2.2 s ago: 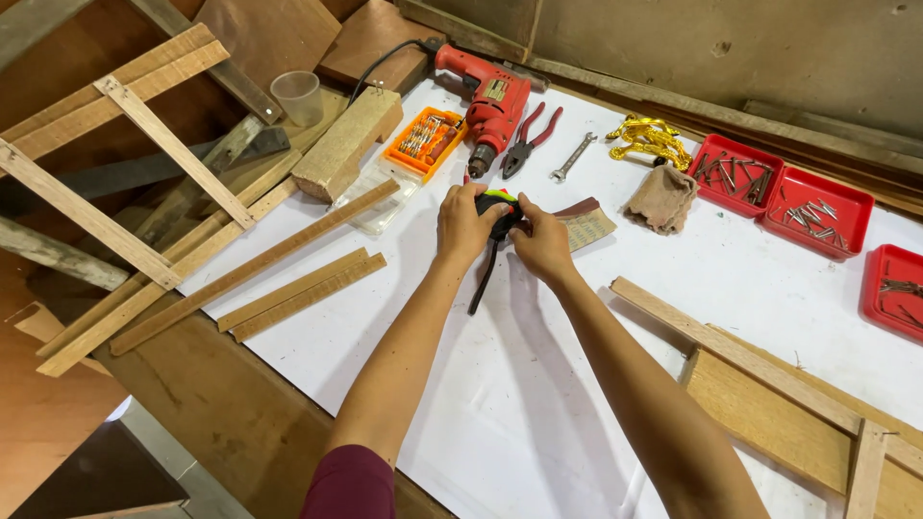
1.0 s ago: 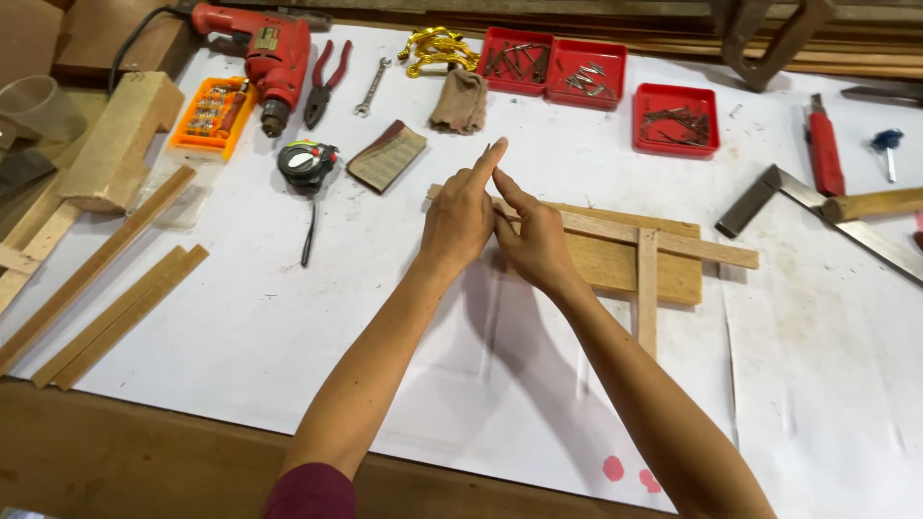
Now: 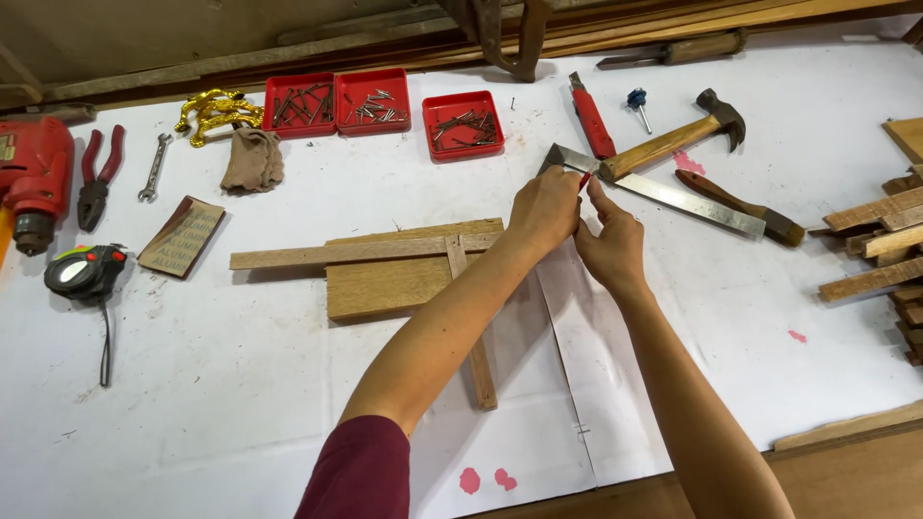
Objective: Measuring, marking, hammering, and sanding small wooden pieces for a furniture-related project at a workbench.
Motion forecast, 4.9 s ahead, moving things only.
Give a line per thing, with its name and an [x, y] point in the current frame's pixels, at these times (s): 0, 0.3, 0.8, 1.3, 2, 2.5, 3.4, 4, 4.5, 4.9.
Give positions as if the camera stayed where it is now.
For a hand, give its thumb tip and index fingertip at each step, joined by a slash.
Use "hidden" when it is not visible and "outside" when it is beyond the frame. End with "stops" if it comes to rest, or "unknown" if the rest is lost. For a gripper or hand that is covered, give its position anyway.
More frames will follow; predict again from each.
red pencil: [584, 180] [584, 185] [584, 192] stops
short wooden strip: outside outside outside outside outside outside outside outside outside [75, 353]
left hand: [575, 200]/[572, 192] [585, 203]/[584, 198] [580, 201]/[581, 194] [523, 212]/[519, 208] [311, 314]/[315, 293] [96, 393]/[83, 372] outside outside outside [26, 376]/[24, 361]
right hand: [576, 221]/[594, 177] [592, 220]/[606, 185] [589, 219]/[596, 179] [525, 239]/[527, 188] [324, 334]/[294, 287] [117, 405]/[61, 365] outside outside outside [38, 360]/outside

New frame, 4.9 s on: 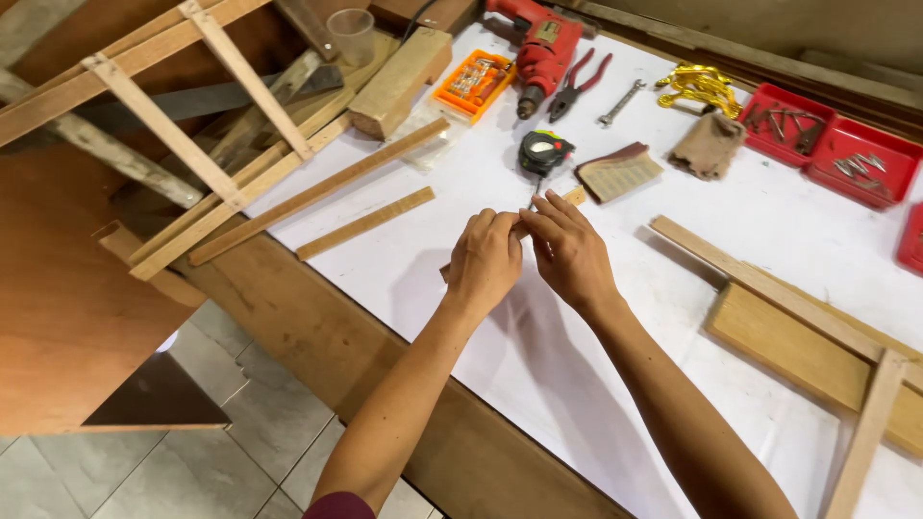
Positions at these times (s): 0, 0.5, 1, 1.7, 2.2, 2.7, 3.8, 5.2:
short wooden strip: [519, 231] [657, 269] [732, 296] [750, 355] [750, 356] [750, 356] [734, 349] [738, 379]
T-shaped wooden frame: [815, 313] [815, 313] [815, 313] [815, 313] [822, 309] [834, 310] [849, 318] [857, 333]
left hand: [513, 235]/[516, 222] [661, 271]/[666, 262] [735, 313]/[740, 299] [775, 345]/[776, 319] [742, 278]/[768, 256] [775, 283]/[781, 262] [784, 317]/[766, 280] [879, 313]/[881, 295]
right hand: [535, 231]/[523, 210] [690, 275]/[681, 248] [756, 311]/[768, 286] [831, 343]/[842, 321] [830, 321]/[839, 301] [844, 319]/[849, 301] [821, 314]/[828, 293] outside

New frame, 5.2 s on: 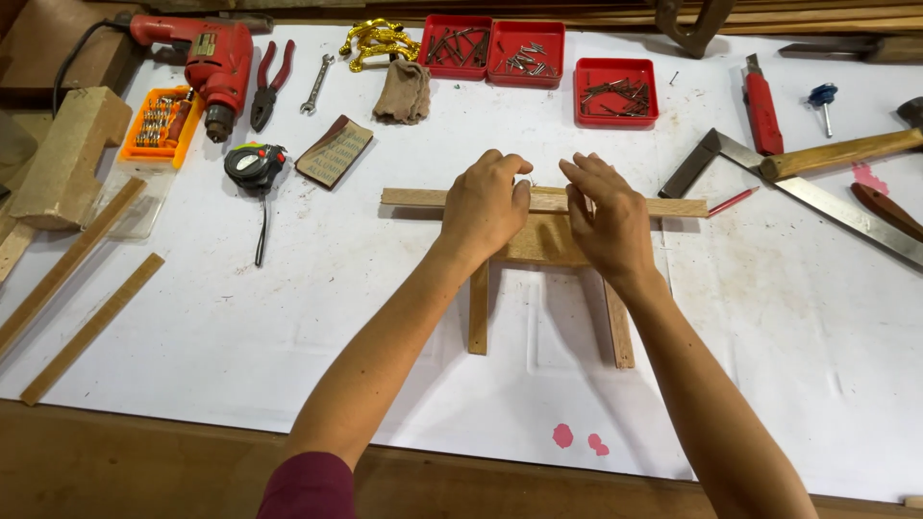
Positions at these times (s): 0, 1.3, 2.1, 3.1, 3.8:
left hand: [525, 187]/[523, 172] [587, 100]/[595, 95] [589, 94]/[597, 90] [591, 98]/[594, 95] [618, 84]/[603, 99]
right hand: [573, 189]/[563, 162] [656, 119]/[630, 108] [675, 115]/[651, 102] [672, 115]/[644, 107] [647, 96]/[632, 80]

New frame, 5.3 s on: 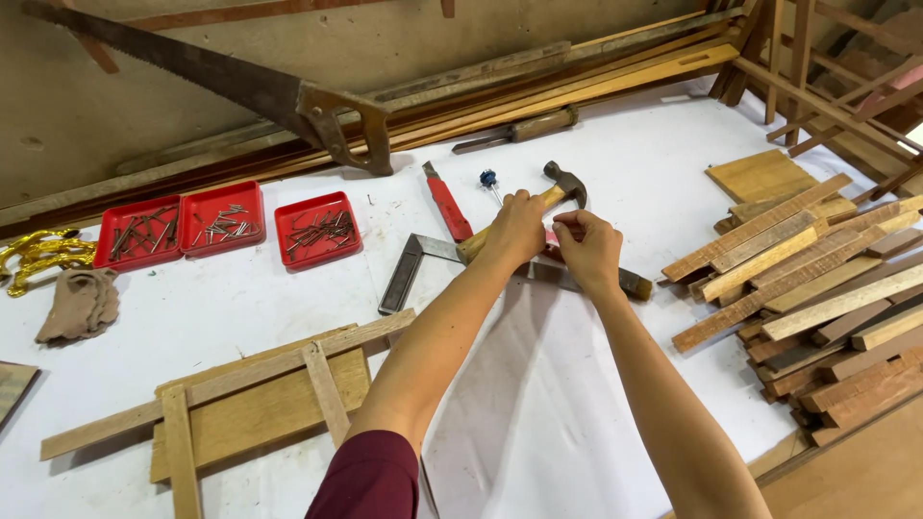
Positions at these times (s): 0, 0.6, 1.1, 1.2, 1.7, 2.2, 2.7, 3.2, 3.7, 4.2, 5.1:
claw hammer with wooden handle: [522, 215] [513, 222] [473, 245] [446, 257] [221, 368] [134, 415] [158, 400] [160, 403] [156, 407] stops
small nail: hidden hidden hidden hidden [270, 331] [203, 380] [216, 371] [223, 368] [217, 371] hidden hidden
left hand: [534, 229]/[537, 209] [533, 221]/[534, 186] [496, 235]/[482, 229] [470, 249]/[452, 241] [278, 340]/[259, 336] [203, 405]/[177, 383] [208, 404]/[194, 381] [210, 404]/[196, 382] [209, 406]/[195, 383] stops
right hand: [559, 224]/[558, 219] [556, 216]/[556, 214] [507, 229]/[506, 226] [478, 241]/[479, 238] [276, 330]/[279, 319] [206, 383]/[210, 373] [221, 373]/[220, 365] [229, 369]/[228, 364] [226, 374]/[223, 364] [219, 376]/[217, 368] [223, 381]/[218, 369]

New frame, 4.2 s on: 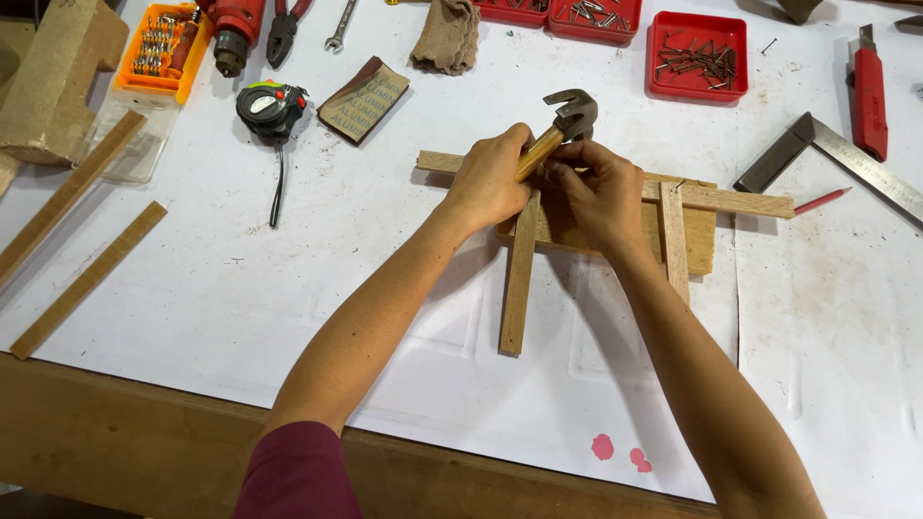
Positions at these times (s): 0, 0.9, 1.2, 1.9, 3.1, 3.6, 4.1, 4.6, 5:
claw hammer with wooden handle: [519, 169] [518, 169] [519, 170] [495, 170] [495, 176] [495, 177] [493, 182] [485, 183] [496, 187]
left hand: [524, 190]/[524, 153] [524, 192]/[524, 154] [523, 191]/[523, 155] [527, 167]/[505, 161] [527, 172]/[509, 137] [520, 177]/[502, 147] [518, 180]/[500, 154] [513, 178]/[497, 169] [519, 189]/[501, 169]

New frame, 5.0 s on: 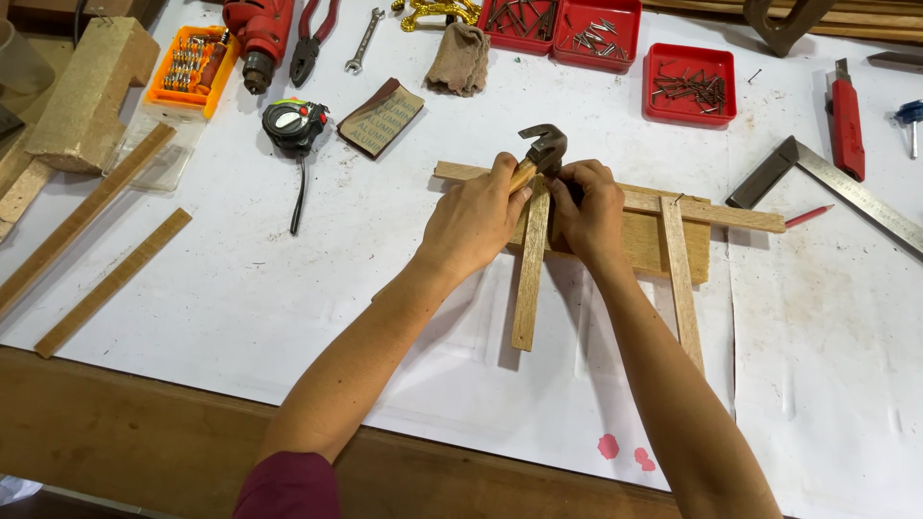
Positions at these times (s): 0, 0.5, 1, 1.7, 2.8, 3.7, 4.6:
left hand: [525, 190]/[508, 173] [530, 185]/[517, 161] [531, 183]/[516, 158] [525, 177]/[505, 159] [530, 183]/[513, 160] [534, 191]/[520, 174] [534, 200]/[523, 186]
right hand: [551, 181]/[557, 176] [554, 179]/[555, 178] [552, 182]/[554, 180] [553, 182]/[558, 179] [554, 181]/[557, 178] [558, 178]/[565, 179] [565, 183]/[583, 154]

